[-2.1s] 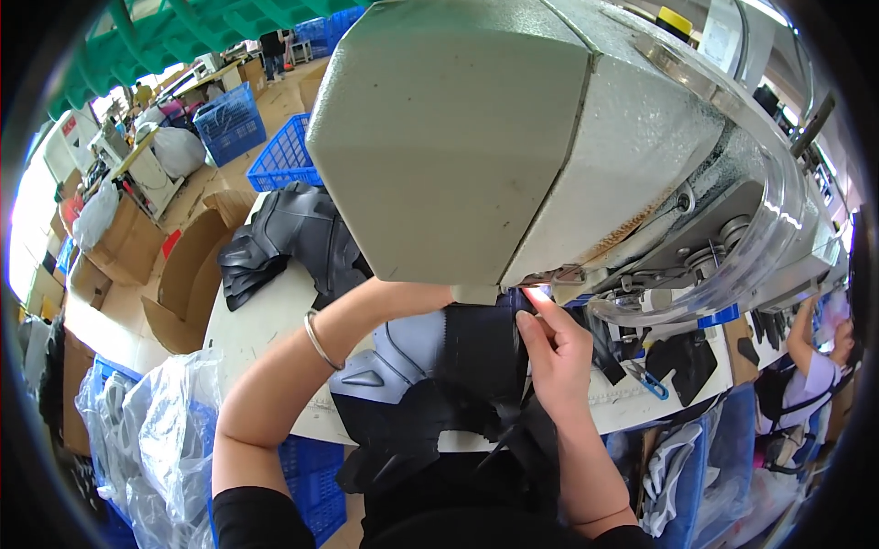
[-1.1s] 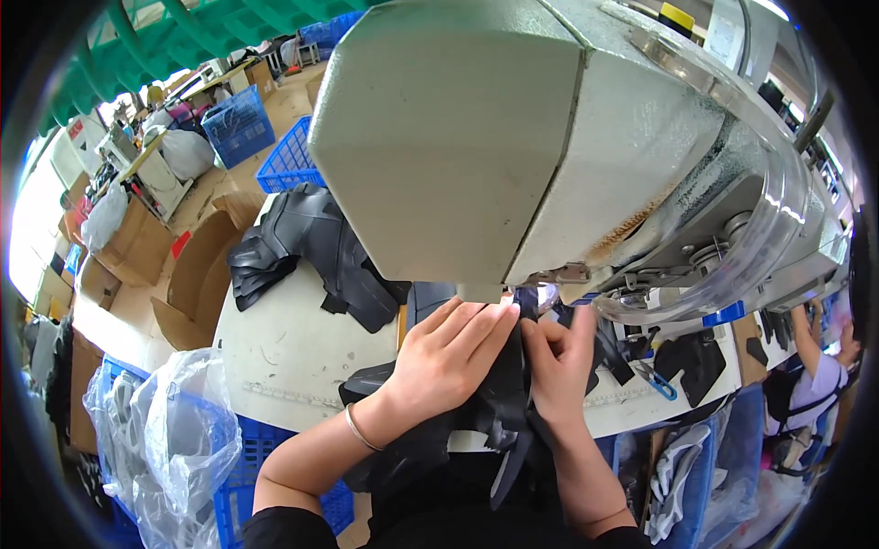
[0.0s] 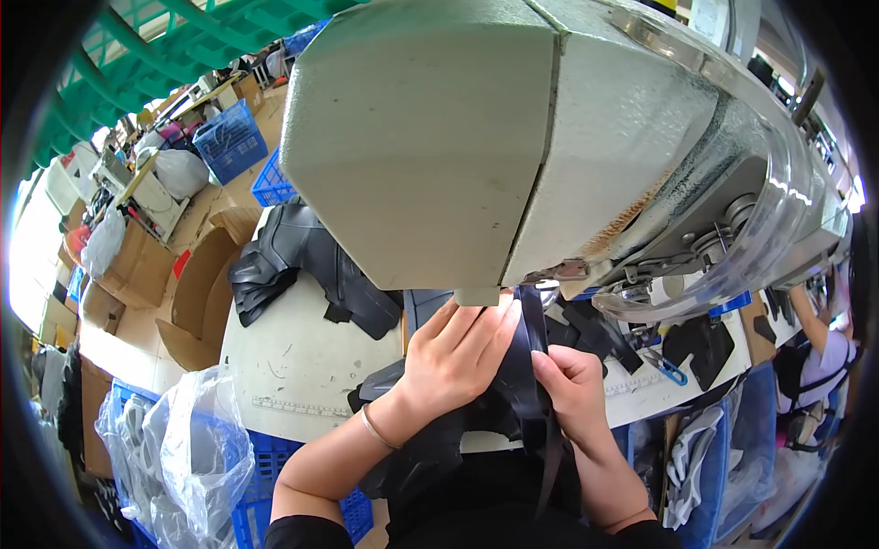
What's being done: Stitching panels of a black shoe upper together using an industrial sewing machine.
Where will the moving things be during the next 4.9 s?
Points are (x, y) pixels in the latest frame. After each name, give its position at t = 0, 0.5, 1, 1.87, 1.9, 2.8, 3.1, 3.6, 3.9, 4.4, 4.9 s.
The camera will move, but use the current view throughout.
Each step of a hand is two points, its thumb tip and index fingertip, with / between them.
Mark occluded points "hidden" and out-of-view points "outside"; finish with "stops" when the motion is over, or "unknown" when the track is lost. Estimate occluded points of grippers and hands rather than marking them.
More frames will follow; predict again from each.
black leather shoe upper: (511, 354) (517, 348) (525, 344) (518, 325) (518, 324) (518, 311) (530, 319) (540, 326) (544, 320) (552, 320) (558, 323)
left hand: (495, 334)/(503, 318) (498, 348)/(510, 333) (508, 332)/(514, 331) (490, 339)/(509, 328) (490, 348)/(511, 339) (498, 342)/(511, 332) (492, 320)/(507, 305) (485, 326)/(502, 320) (498, 327)/(508, 321) (497, 339)/(509, 323) (493, 324)/(510, 306)
right hand: (532, 356)/(548, 388) (532, 363)/(541, 390) (532, 365)/(545, 395) (531, 340)/(536, 365) (532, 343)/(534, 364) (530, 340)/(539, 365) (537, 318)/(536, 330) (577, 342)/(556, 343) (584, 318)/(571, 293) (526, 350)/(521, 342) (527, 327)/(518, 326)

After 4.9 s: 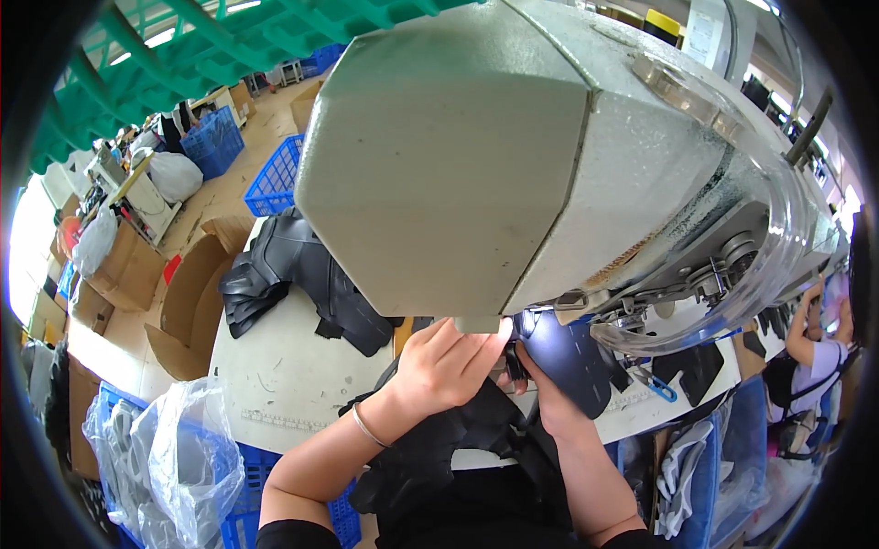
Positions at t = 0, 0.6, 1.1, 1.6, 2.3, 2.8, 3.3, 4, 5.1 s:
black leather shoe upper: (549, 343) (550, 350) (547, 344) (540, 330) (544, 330) (543, 326) (537, 318) (528, 318) (533, 329)
left hand: (485, 344)/(503, 327) (492, 342)/(509, 329) (486, 338)/(500, 325) (488, 351)/(507, 334) (484, 353)/(500, 333) (487, 339)/(501, 322) (488, 331)/(501, 318) (486, 325)/(497, 317) (496, 317)/(496, 305)
right hand: (518, 347)/(509, 345) (523, 351)/(523, 350) (603, 345)/(575, 337) (572, 353)/(551, 340) (519, 353)/(504, 361) (522, 342)/(506, 355) (589, 312)/(570, 326) outside (540, 318)/(547, 300)

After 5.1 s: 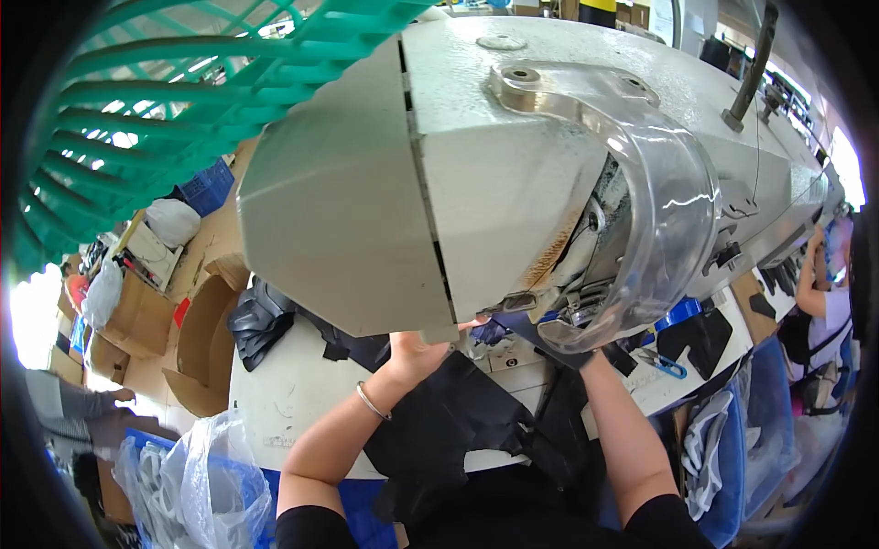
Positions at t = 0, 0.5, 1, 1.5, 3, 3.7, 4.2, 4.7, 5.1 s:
black leather shoe upper: (519, 327) (519, 350) (506, 346) (514, 350) (511, 346) (519, 337) (528, 359) (528, 378) (503, 390)
left hand: (477, 322)/(473, 311) (465, 357)/(483, 334) (478, 357)/(477, 328) (473, 350)/(481, 333) (474, 341)/(481, 319) (475, 355)/(473, 329) (500, 352)/(534, 341) (512, 381)/(516, 343) (463, 361)/(509, 358)
right hand: (529, 314)/(533, 295) (536, 344)/(546, 323) (527, 345)/(528, 315) (548, 339)/(540, 325) (560, 326)/(541, 316) (622, 315)/(616, 300) (571, 399)/(562, 388) (538, 419)/(537, 421) (550, 362)/(564, 335)

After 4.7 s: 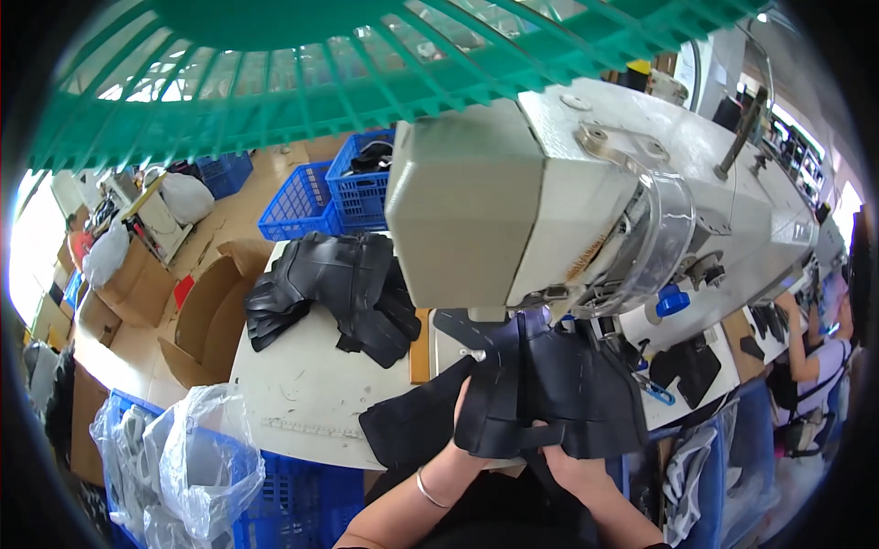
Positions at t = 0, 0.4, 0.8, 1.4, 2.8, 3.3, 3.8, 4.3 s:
black leather shoe upper: (543, 384) (522, 389) (516, 387) (522, 384) (524, 384) (527, 383) (527, 380) (532, 377)
left hand: (531, 382)/(536, 350) (487, 360)/(529, 362) (464, 360)/(471, 332) (490, 349)/(505, 334) (491, 352)/(503, 347) (492, 351)/(504, 347) (492, 348)/(502, 335) (495, 350)/(507, 336)
right hand: (545, 425)/(543, 427) (569, 366)/(583, 344) (532, 351)/(534, 360) (539, 353)/(536, 356) (539, 360)/(536, 336) (542, 350)/(539, 345) (545, 334)/(542, 330) (544, 339)/(550, 324)

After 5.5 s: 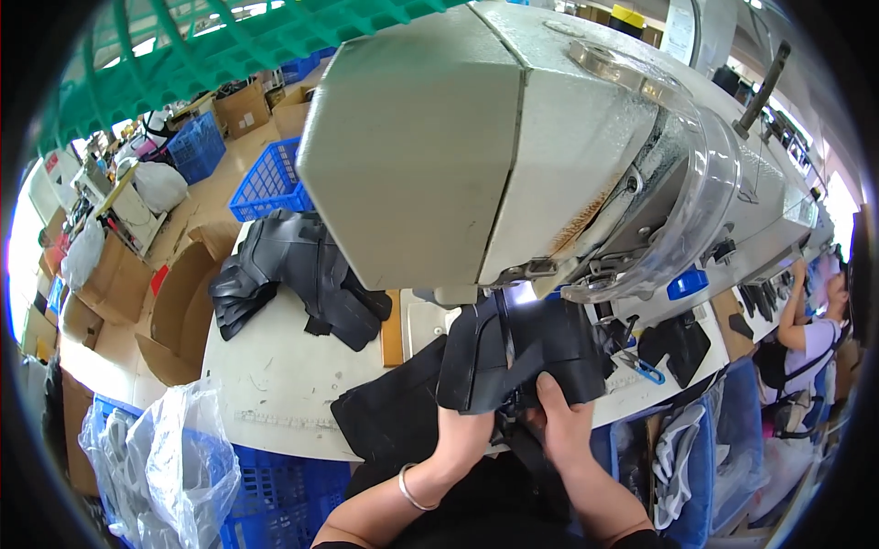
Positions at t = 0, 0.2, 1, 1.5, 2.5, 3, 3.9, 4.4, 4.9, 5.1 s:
black leather shoe upper: (519, 350) (532, 351) (519, 349) (519, 352) (520, 340) (518, 338) (523, 335) (522, 332) (521, 324) (521, 324)
left hand: (500, 373)/(487, 346) (520, 353)/(503, 315) (474, 348)/(487, 326) (471, 341)/(486, 330) (471, 324)/(485, 312) (454, 351)/(479, 314) (474, 348)/(488, 331) (465, 341)/(488, 321) (462, 337)/(487, 308) (470, 341)/(487, 326)
right hand: (543, 373)/(525, 375) (536, 381)/(540, 359) (530, 380)/(529, 369) (526, 382)/(533, 359) (524, 363)/(525, 356) (522, 355)/(525, 344) (522, 356)/(526, 340) (518, 348)/(519, 339) (520, 327)/(517, 326) (517, 335)/(512, 333)

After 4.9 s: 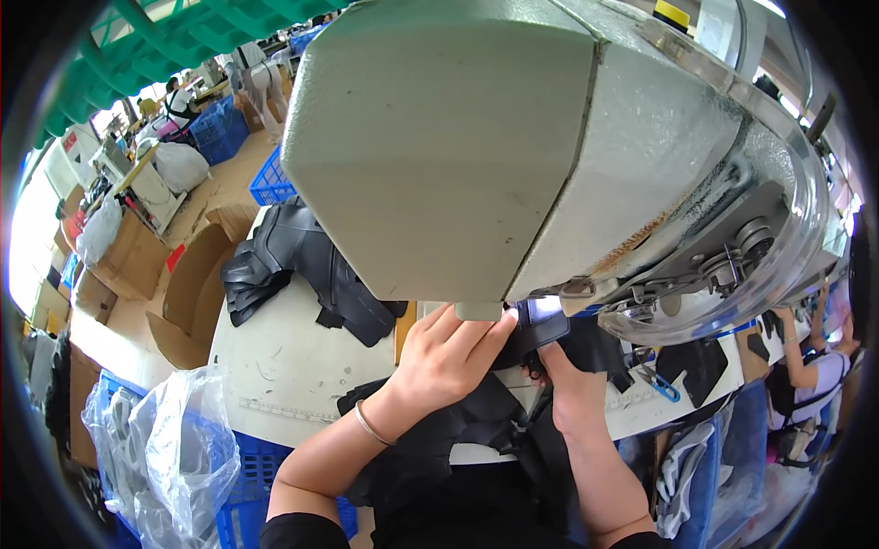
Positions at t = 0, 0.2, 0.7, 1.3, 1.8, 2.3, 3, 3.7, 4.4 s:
black leather shoe upper: (543, 332) (543, 333) (547, 337) (542, 325) (541, 321) (534, 317) (538, 317) (525, 314) (517, 311)
left hand: (480, 342)/(509, 314) (488, 347)/(508, 333) (488, 345)/(508, 340) (486, 334)/(506, 317) (477, 340)/(506, 315) (494, 343)/(508, 325) (494, 329)/(500, 333) (482, 323)/(505, 313) (489, 311)/(490, 308)
right hand: (541, 335)/(538, 333) (537, 343)/(532, 340) (544, 353)/(547, 339) (540, 337)/(541, 332) (531, 388)/(540, 375) (533, 355)/(535, 349) (537, 351)/(534, 346) (549, 332)/(540, 322) (556, 324)/(544, 306)

